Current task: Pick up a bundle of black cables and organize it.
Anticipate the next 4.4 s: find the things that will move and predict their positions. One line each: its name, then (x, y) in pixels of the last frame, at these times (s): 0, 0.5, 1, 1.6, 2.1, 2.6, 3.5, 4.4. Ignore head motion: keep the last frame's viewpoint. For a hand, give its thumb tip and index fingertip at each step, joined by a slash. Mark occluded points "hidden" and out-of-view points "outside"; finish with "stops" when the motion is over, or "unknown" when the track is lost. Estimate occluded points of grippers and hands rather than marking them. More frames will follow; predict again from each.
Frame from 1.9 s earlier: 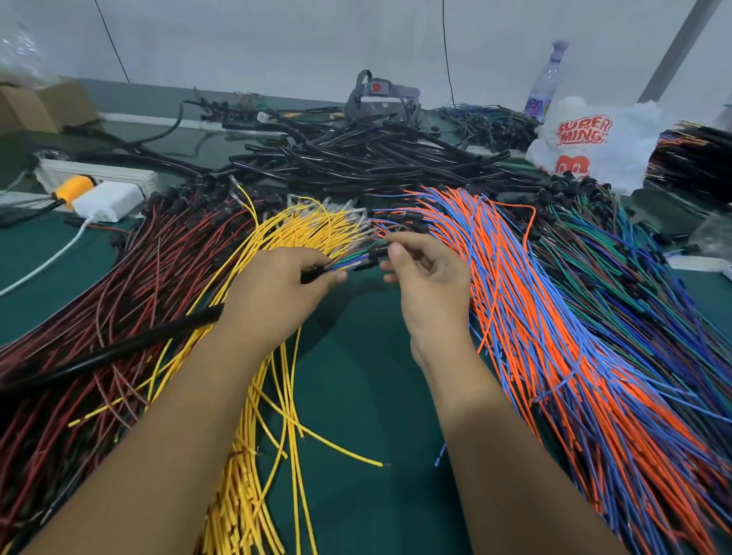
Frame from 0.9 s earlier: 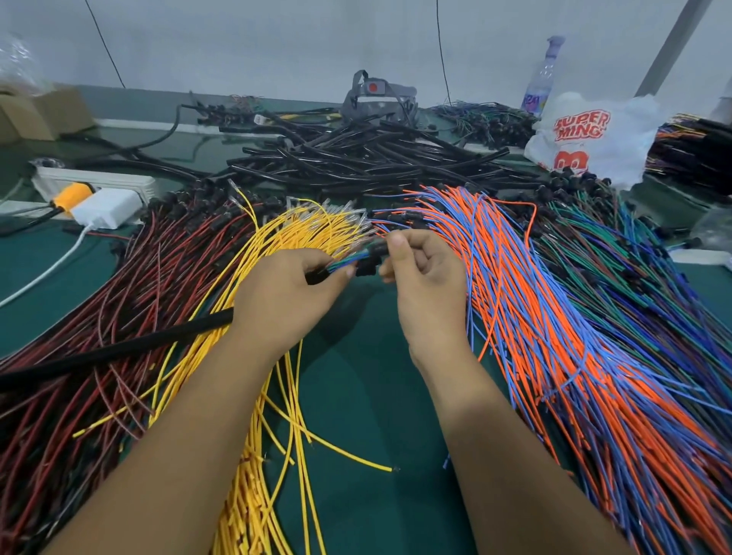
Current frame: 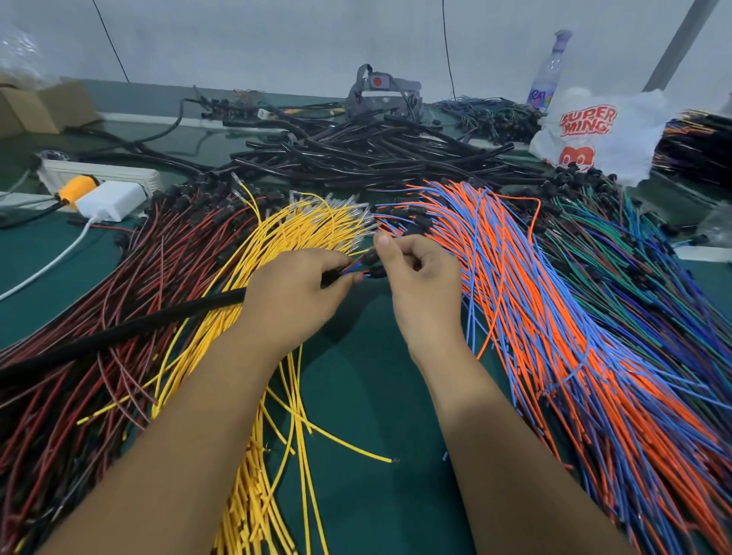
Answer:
black sleeved cable harness: (204, 304) (199, 317) (198, 317) (197, 311) (189, 315) (192, 318) (194, 306) (202, 310)
left hand: (360, 270)/(361, 275) (334, 240)/(335, 282) (340, 242)/(349, 237) (342, 242)/(358, 248) (327, 232)/(348, 247) (361, 270)/(369, 261) (356, 266)/(347, 250) (352, 267)/(344, 268)
right hand: (379, 236)/(372, 252) (388, 236)/(383, 225) (380, 253)/(380, 245) (372, 256)/(367, 253) (368, 254)/(355, 247) (403, 233)/(401, 213) (390, 234)/(386, 268) (389, 238)/(403, 269)

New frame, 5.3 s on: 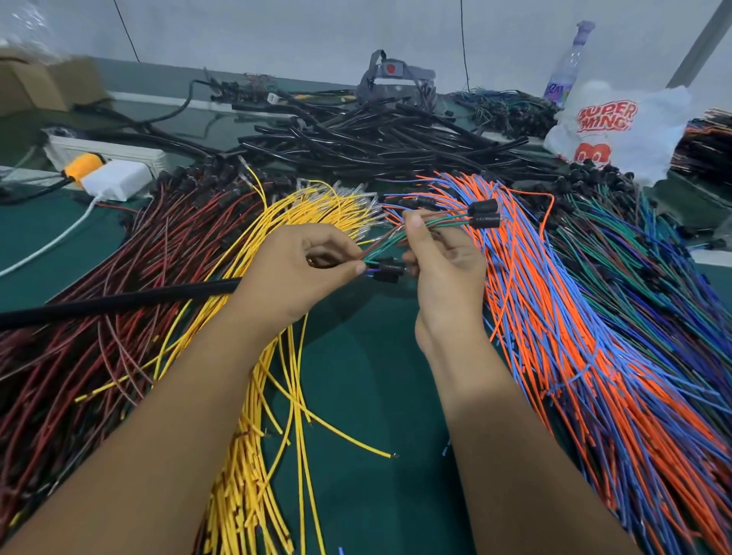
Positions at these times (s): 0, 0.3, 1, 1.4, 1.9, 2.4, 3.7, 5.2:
black sleeved cable harness: (206, 289) (203, 294) (184, 301) (188, 301) (184, 294) (174, 273) (175, 295) (316, 210)
left hand: (365, 266)/(365, 260) (356, 247)/(364, 249) (334, 224)/(349, 238) (354, 238)/(364, 240) (350, 241)/(360, 235) (322, 262)/(313, 262) (339, 252)/(330, 258) (249, 232)/(232, 243)
right hand: (409, 219)/(408, 222) (406, 215)/(401, 212) (357, 246)/(360, 234) (377, 235)/(382, 227) (431, 251)/(431, 201) (388, 265)/(349, 242) (356, 247)/(360, 255) (457, 174)/(512, 182)

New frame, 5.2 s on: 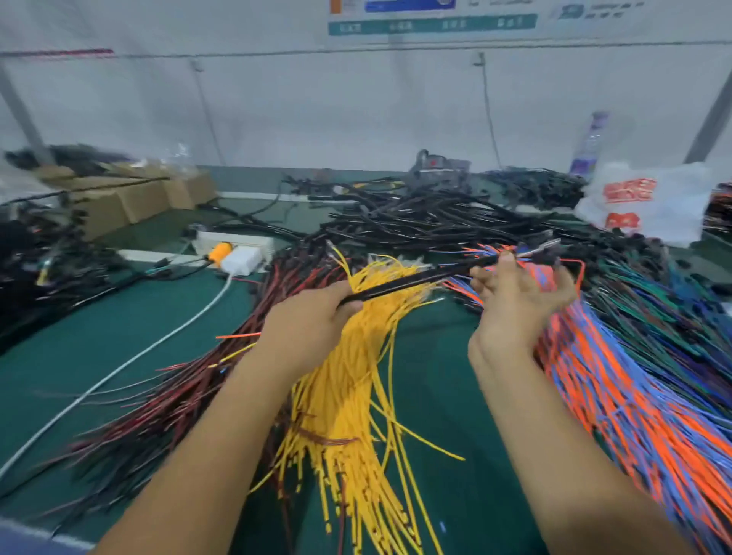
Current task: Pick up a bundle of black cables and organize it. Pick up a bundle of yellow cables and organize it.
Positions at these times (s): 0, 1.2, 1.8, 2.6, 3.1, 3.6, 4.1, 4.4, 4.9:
black sleeved cable harness: (406, 283) (89, 222) (185, 290) stops
red and black wire pair with connector: hidden hidden hidden hidden hidden (313, 304) (398, 334) (447, 405) (417, 395)
left hand: (361, 298)/(346, 306) (74, 233)/(94, 244) (169, 305)/(182, 277) (213, 265)/(213, 272) (264, 286)/(262, 294) (357, 254)/(358, 257) (347, 302)/(342, 335) (346, 268)/(353, 300) (355, 283)/(373, 285)
right hand: (505, 256)/(546, 260) (372, 257)/(380, 245) (399, 321)/(385, 311) (358, 346)/(348, 339) (367, 343)/(353, 339) (406, 298)/(385, 301) (487, 298)/(474, 297) (449, 290)/(431, 300) (395, 324)/(387, 314)

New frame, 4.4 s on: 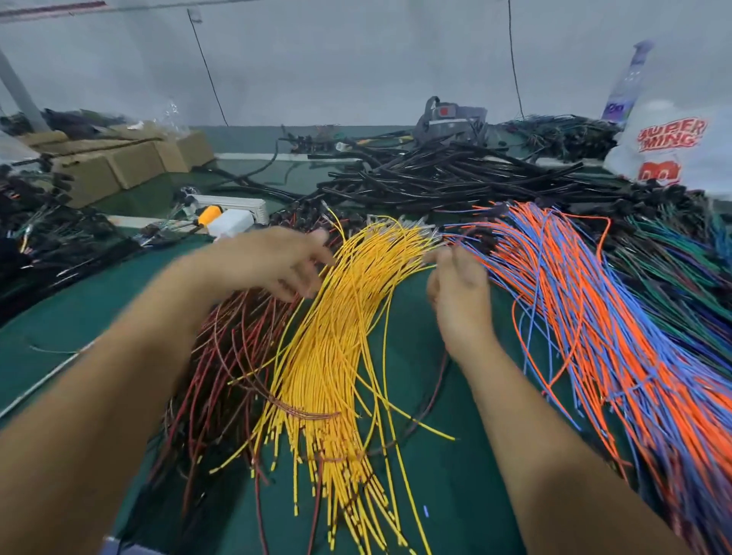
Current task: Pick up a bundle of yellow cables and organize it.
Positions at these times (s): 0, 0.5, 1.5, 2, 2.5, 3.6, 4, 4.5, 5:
red and black wire pair with connector: (440, 378) (410, 366) (420, 375) (406, 381) (391, 388) (392, 373) (375, 387) stops
yellow wire: hidden hidden (400, 301) (376, 330) (363, 330) (388, 313) (379, 319) (384, 336) (387, 344)
left hand: (325, 228)/(337, 265) (342, 247)/(362, 247) (362, 251)/(384, 254) unknown
right hand: (446, 252)/(425, 263) (386, 290)/(379, 280) (405, 295)/(404, 304) (385, 339)/(392, 338) (400, 279)/(401, 298) (401, 273)/(399, 290) (377, 331)/(389, 340) (437, 242)/(424, 263) (434, 259)/(436, 259)

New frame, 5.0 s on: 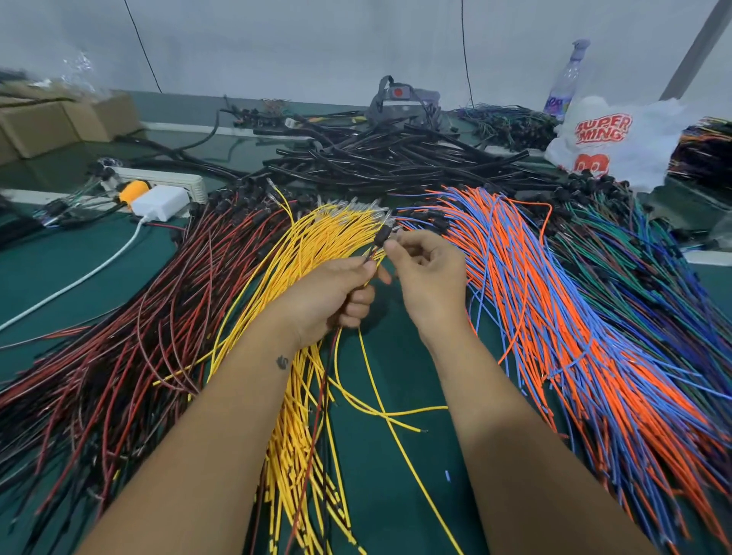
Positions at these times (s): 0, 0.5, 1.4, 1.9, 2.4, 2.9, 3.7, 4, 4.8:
red and black wire pair with connector: (327, 372) (315, 360) (304, 359) (306, 362) (307, 365) (308, 368) (309, 360) stops
yellow wire: (339, 332) (330, 318) (313, 337) (313, 336) (313, 337) (314, 340) (314, 325) (312, 326) (319, 312)
orange and blue wire pair with connector: hidden hidden hidden (449, 287) (451, 289) (458, 287) (436, 282) (430, 283) (400, 259)
left hand: (375, 262)/(387, 283) (318, 235)/(322, 241) (322, 236)/(334, 249) (317, 232)/(332, 247) (325, 234)/(340, 253) (327, 236)/(342, 254) (310, 220)/(332, 229) (318, 226)/(341, 228) (279, 210)/(298, 207)
right hand: (387, 242)/(389, 242) (424, 263)/(436, 244) (470, 233)/(467, 231) (387, 275)/(402, 295) (395, 256)/(415, 273) (434, 241)/(430, 241) (383, 260)/(361, 251) (352, 265)/(360, 281) (398, 252)/(399, 242)

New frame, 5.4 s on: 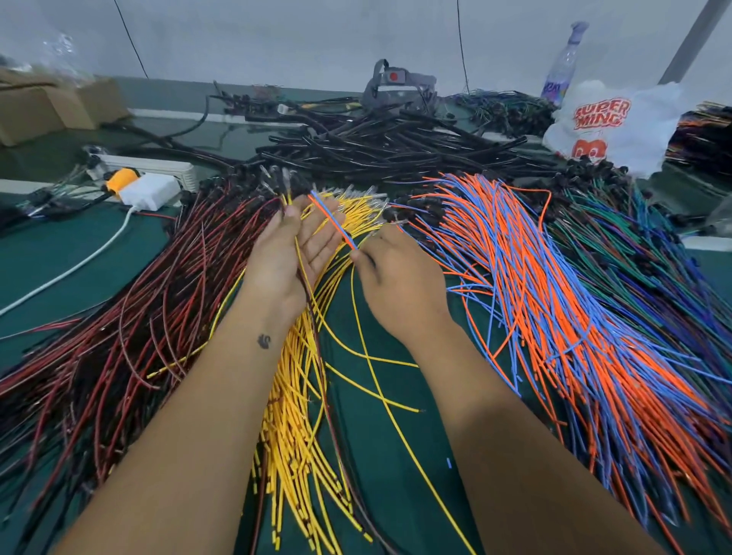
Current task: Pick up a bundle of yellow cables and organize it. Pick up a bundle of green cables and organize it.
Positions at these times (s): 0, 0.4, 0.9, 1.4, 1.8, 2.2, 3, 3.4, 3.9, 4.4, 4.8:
red and black wire pair with connector: (319, 349) (339, 349) (260, 344) (306, 347) (323, 352) (431, 342) (462, 375) stops
yellow wire: (315, 303) (322, 309) (269, 326) (323, 353) (338, 364) (443, 350) (469, 382) stops
orange and blue wire pair with connector: (395, 269) (387, 274) (297, 297) (334, 347) (338, 358) (444, 348) (472, 394) stops
green and blue wire bundle with connectors: hidden hidden hidden hidden hidden hidden hidden hidden (701, 353) outside outside
left hand: (292, 204)/(316, 194) (317, 208)/(338, 215) (201, 211)/(214, 230) (278, 209)/(283, 217) (275, 216)/(286, 220) (425, 204)/(441, 212) (467, 250)/(484, 275) stops
right hand: (356, 246)/(365, 257) (344, 254)/(355, 259) (494, 222)/(488, 222) (300, 265)/(323, 294) (295, 322)/(297, 289) (434, 251)/(463, 265) (606, 270)/(605, 266) (636, 227)/(654, 203) (614, 296)/(664, 303) outside outside

